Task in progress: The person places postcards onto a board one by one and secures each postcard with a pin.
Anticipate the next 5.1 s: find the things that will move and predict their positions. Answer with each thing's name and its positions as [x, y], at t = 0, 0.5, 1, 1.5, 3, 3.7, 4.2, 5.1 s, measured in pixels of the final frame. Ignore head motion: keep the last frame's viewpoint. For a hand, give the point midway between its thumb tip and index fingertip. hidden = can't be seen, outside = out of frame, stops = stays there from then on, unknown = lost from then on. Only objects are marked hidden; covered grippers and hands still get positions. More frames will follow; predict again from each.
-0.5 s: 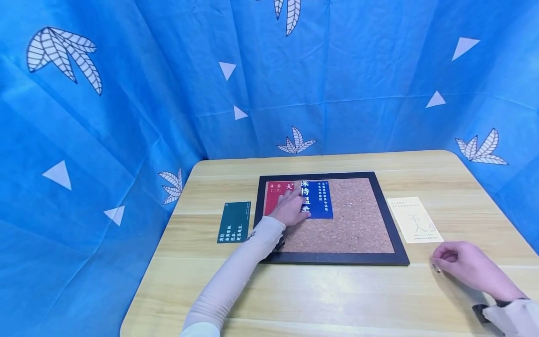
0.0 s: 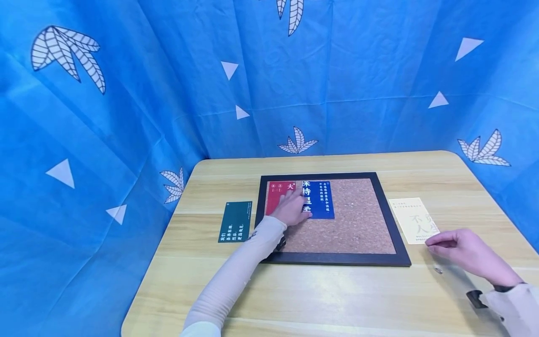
small metal pin: [427, 244] [413, 228] [402, 210] [388, 193] [342, 177] [333, 179] [327, 181] hidden
right hand: [426, 249] [412, 230] [400, 213] [386, 195] [341, 178] [333, 179] [327, 181] [325, 183]

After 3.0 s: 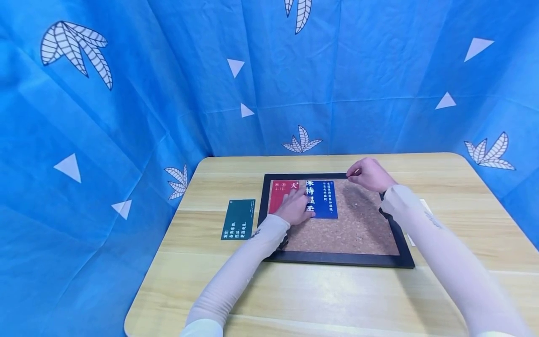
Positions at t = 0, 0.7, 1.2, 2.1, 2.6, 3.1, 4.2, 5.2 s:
small metal pin: [347, 178] [337, 179] [331, 181] hidden hidden hidden hidden hidden
right hand: [345, 178] [337, 180] [331, 181] [328, 183] [329, 184] [331, 183] stops

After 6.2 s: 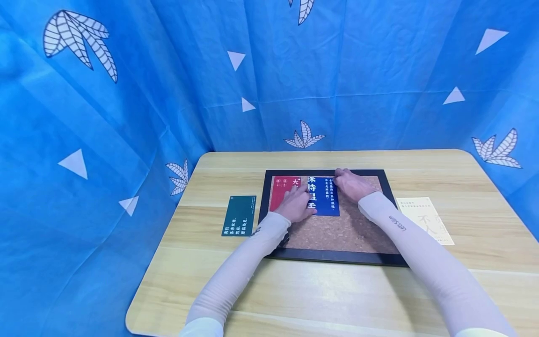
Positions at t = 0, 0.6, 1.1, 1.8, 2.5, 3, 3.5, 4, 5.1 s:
left hand: [312, 205] [311, 205] [311, 205] [311, 204] [304, 198] [273, 192] [266, 201] [264, 205] [262, 204]
right hand: [335, 184] [333, 183] [333, 182] [334, 184] [355, 183] [371, 188] [397, 183] [430, 190] [433, 218]

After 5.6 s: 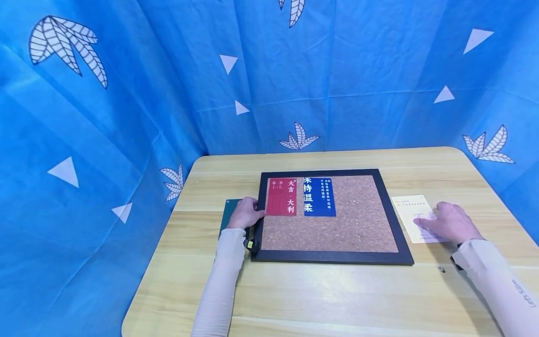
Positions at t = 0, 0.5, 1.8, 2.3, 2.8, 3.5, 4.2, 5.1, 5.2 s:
cream postcard: [419, 219] [418, 217] [423, 213] [419, 208] [416, 203] [404, 199] [388, 195] [368, 194] [366, 195]
right hand: [427, 220] [429, 216] [438, 212] unknown

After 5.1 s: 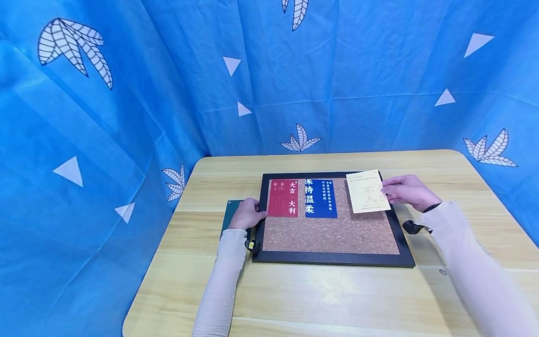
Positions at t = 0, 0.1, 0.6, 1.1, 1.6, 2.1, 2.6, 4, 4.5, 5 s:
cream postcard: [368, 191] [366, 192] [361, 196] stops
left hand: [261, 209] [260, 208] [261, 209] [260, 208] [260, 208] [259, 208] [260, 208] [260, 208] [269, 193] [310, 185]
right hand: [379, 188] [377, 189] [371, 194] [370, 196] [369, 197] [370, 199] [370, 200] [368, 196] stops

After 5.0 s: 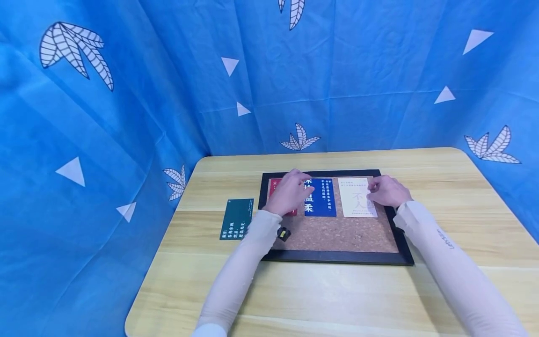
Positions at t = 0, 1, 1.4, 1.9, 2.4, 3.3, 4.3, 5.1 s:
left hand: [309, 184] [345, 205] [344, 210] stops
right hand: [366, 194] [367, 195] [367, 195] [367, 195] [377, 190] [422, 232] [427, 267] [437, 271]

